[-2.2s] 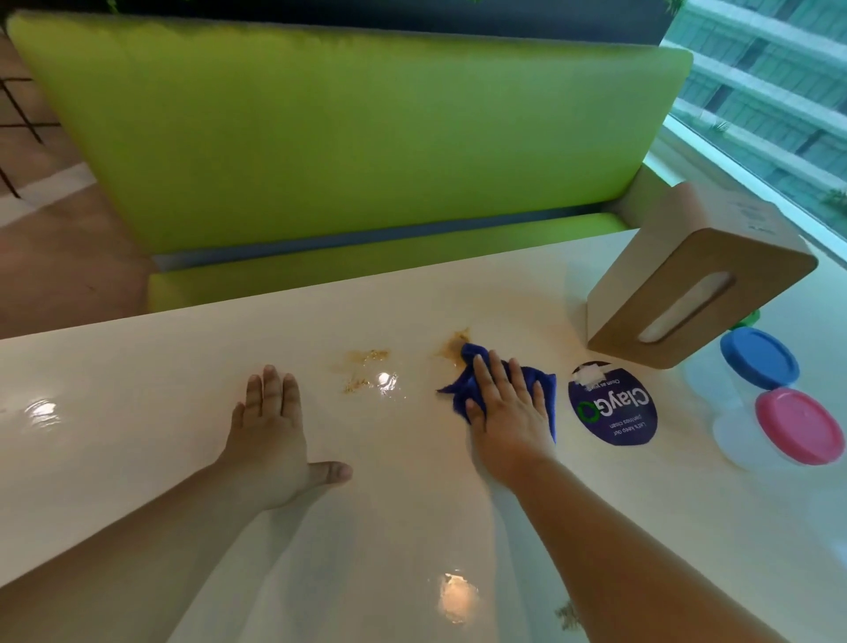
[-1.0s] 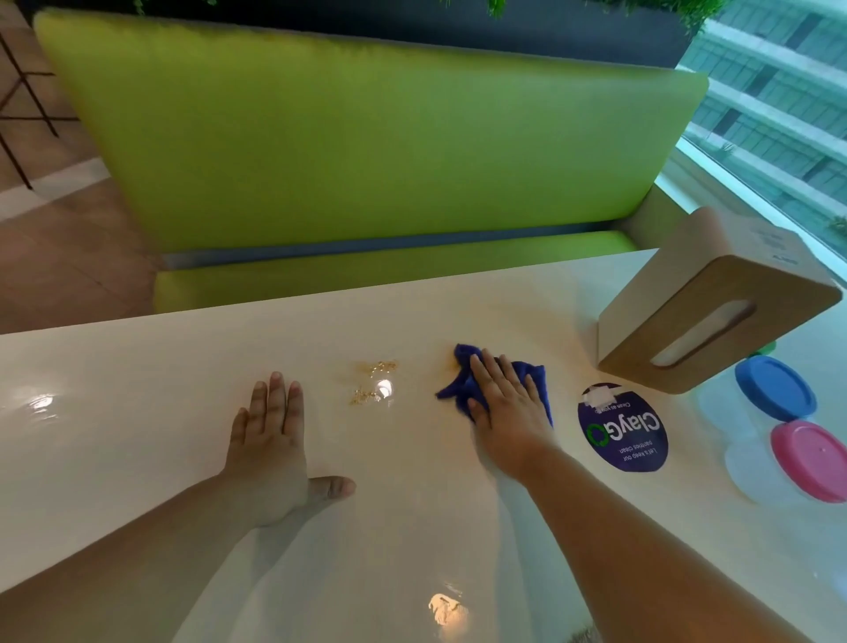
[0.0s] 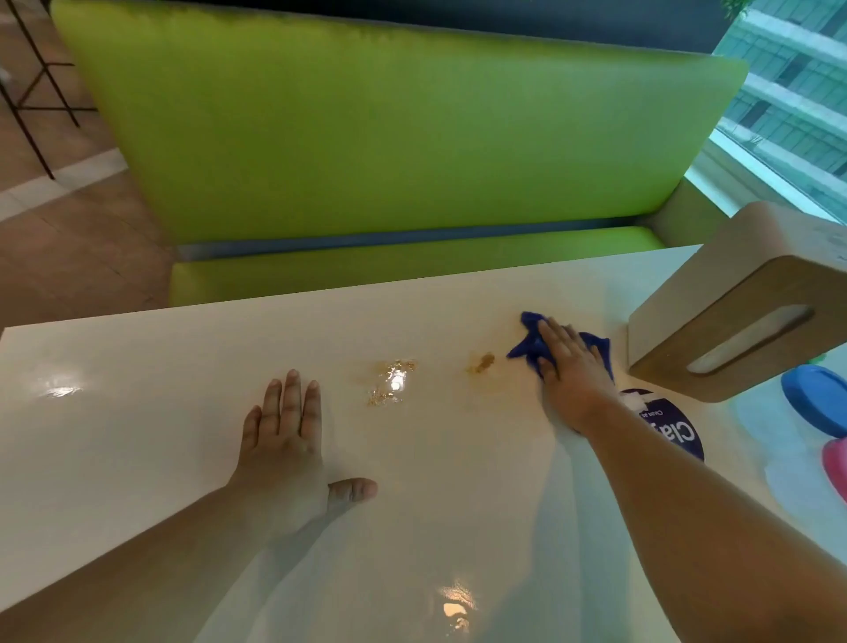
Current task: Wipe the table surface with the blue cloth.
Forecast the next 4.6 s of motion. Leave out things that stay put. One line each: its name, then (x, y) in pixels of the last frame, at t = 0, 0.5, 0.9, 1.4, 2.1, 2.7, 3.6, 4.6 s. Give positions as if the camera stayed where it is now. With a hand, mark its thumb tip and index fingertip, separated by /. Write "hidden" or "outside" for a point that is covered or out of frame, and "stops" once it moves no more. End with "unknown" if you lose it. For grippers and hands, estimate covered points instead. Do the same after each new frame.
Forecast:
blue cloth: (561, 350) (543, 348) (532, 361) (499, 387) (504, 391) (454, 433) (439, 492) (355, 478)
left hand: (381, 476)/(308, 376) (381, 477)/(307, 377) (380, 478)/(309, 377) (382, 481)/(310, 376) (380, 477)/(309, 377) (380, 481)/(308, 379) (503, 524)/(504, 453) (409, 509)/(403, 459)
right hand: (544, 355)/(545, 319) (529, 354)/(518, 317) (509, 364)/(502, 326) (475, 393)/(467, 351) (468, 388)/(487, 346) (419, 442)/(417, 391) (535, 442)/(551, 401) (535, 447)/(550, 404)

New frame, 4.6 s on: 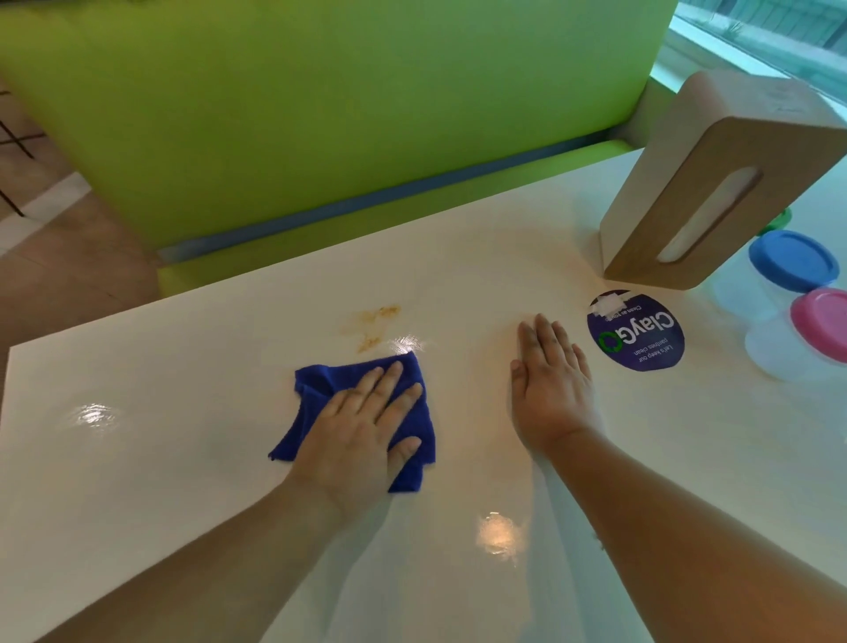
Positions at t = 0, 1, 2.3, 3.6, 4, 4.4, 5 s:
blue cloth: (360, 416) (326, 381) (325, 337) (352, 314) (361, 320) (405, 334) (440, 295)
left hand: (413, 431)/(403, 394) (385, 391)/(377, 335) (386, 337)/(362, 292) (403, 329)/(402, 285) (418, 333)/(412, 288) (464, 362)/(468, 310) (500, 314)/(503, 273)

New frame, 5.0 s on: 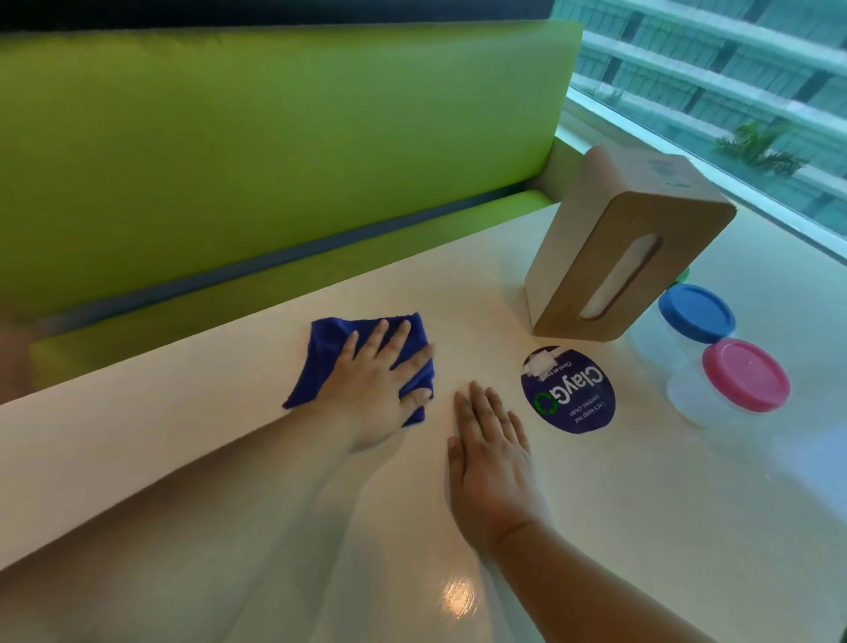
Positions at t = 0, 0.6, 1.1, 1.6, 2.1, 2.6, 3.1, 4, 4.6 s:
blue cloth: (367, 367) (445, 313) (370, 379) (385, 453) (267, 594) outside outside outside outside
left hand: (432, 385)/(433, 338) (487, 332)/(493, 296) (441, 383)/(424, 335) (299, 454)/(310, 403) (100, 629)/(121, 554) outside outside outside (389, 630)/(358, 542)
right hand: (458, 430)/(465, 379) (457, 431)/(464, 381) (458, 426)/(466, 379) (324, 482)/(318, 424) outside/(196, 568) outside outside outside outside/(684, 565)

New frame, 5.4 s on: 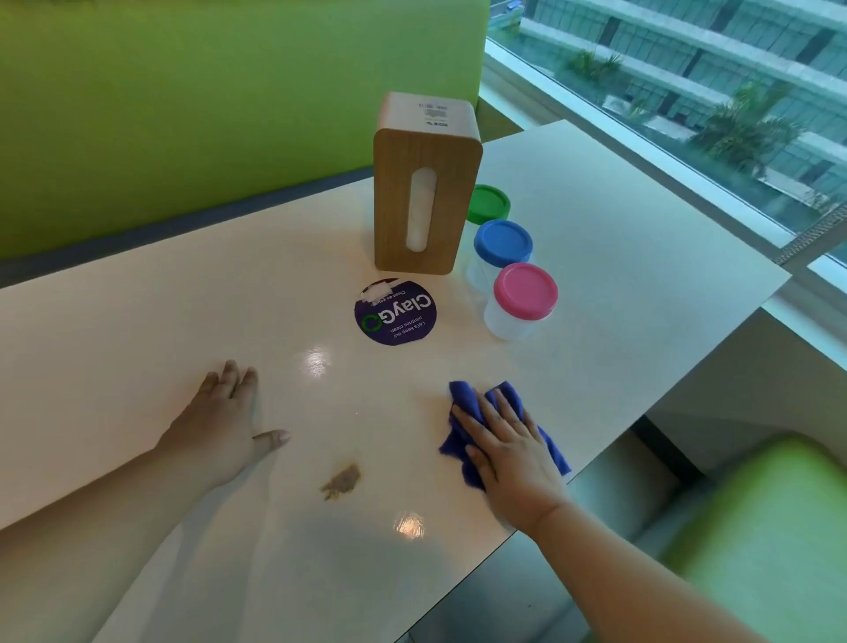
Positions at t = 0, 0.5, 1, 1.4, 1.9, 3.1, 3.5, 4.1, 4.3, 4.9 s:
blue cloth: (499, 431) (442, 412) (396, 371) (428, 381) (426, 413) (366, 365) (337, 351) (436, 451) (460, 441) (413, 481)
left hand: (292, 422)/(249, 359) (289, 422)/(246, 359) (287, 425)/(246, 363) (287, 424)/(246, 361) (288, 425)/(247, 361) (295, 450)/(249, 361) (297, 454)/(238, 360) (289, 455)/(239, 363) (284, 496)/(246, 390) (269, 556)/(250, 411)
right hand: (472, 440)/(456, 402) (421, 431)/(394, 396) (353, 379)/(352, 340) (390, 394)/(375, 359) (405, 428)/(376, 416) (331, 381)/(307, 350) (299, 365)/(281, 333) (402, 463)/(384, 420) (421, 438)/(415, 399) (375, 493)/(366, 442)

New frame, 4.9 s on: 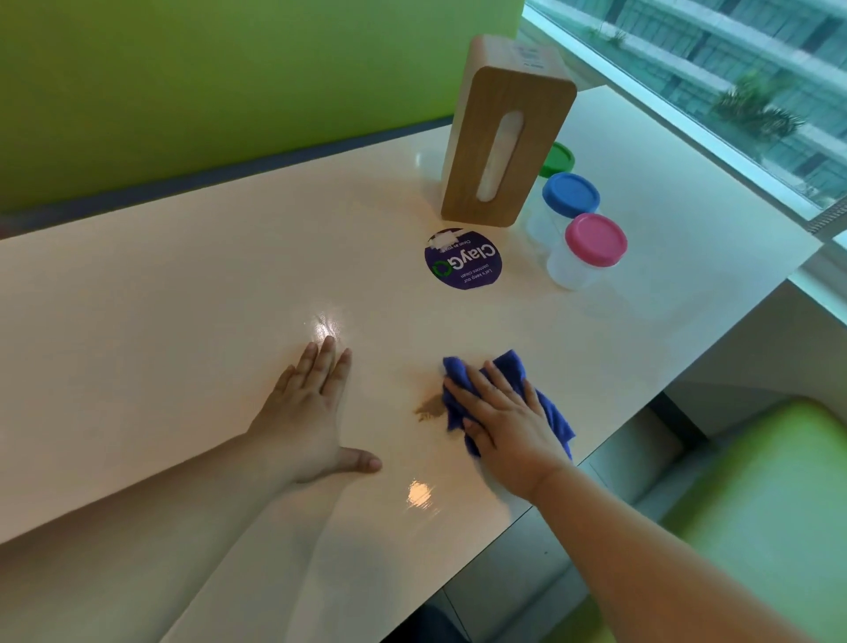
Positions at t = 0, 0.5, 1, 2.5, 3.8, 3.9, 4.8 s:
blue cloth: (503, 406) (503, 394) (491, 423) (490, 402) (480, 415) (483, 427) (446, 454)
left hand: (387, 462)/(345, 340) (388, 464)/(346, 342) (386, 462)/(346, 343) (385, 463)/(345, 343) (385, 462)/(344, 343) (384, 462)/(345, 344) (351, 482)/(314, 354)
right hand: (471, 414)/(451, 374) (465, 393)/(454, 354) (452, 424)/(438, 382) (448, 401)/(437, 361) (440, 421)/(422, 380) (443, 439)/(420, 397) (405, 476)/(382, 430)

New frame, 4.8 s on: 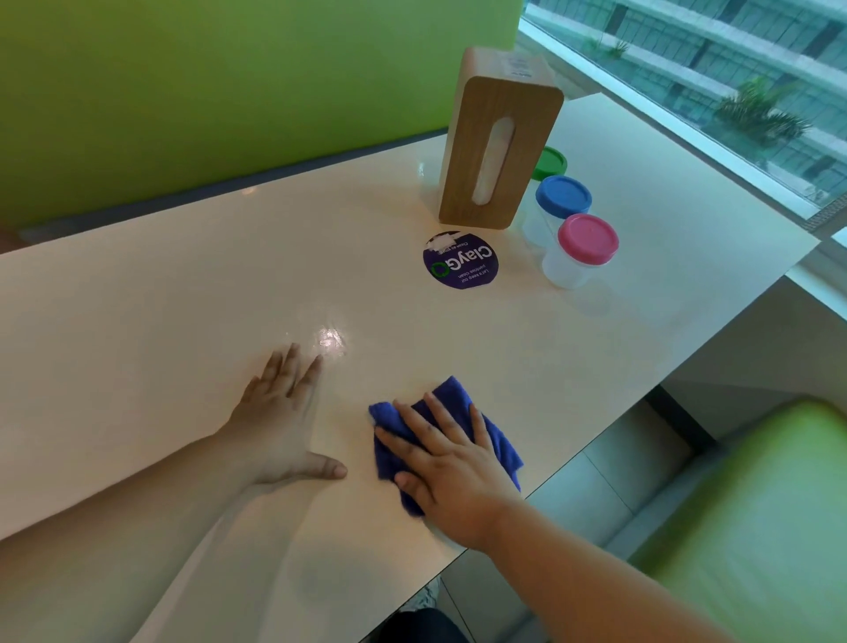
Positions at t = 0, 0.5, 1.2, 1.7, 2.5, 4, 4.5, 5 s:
blue cloth: (442, 444) (458, 416) (467, 392) (462, 443) (468, 472) (317, 332) (279, 434) (351, 479)
left hand: (351, 472)/(316, 350) (351, 467)/(316, 348) (323, 443)/(287, 354) (286, 490)/(264, 375) (285, 489)/(267, 372) (200, 456)/(146, 388) (325, 413)/(310, 366) (416, 486)/(396, 416)
right hand: (402, 465)/(380, 421) (425, 428)/(402, 390) (470, 369)/(455, 346) (419, 459)/(404, 415) (437, 503)/(412, 464) (272, 347)/(263, 310) (382, 382)/(376, 339) (467, 407)/(478, 364)

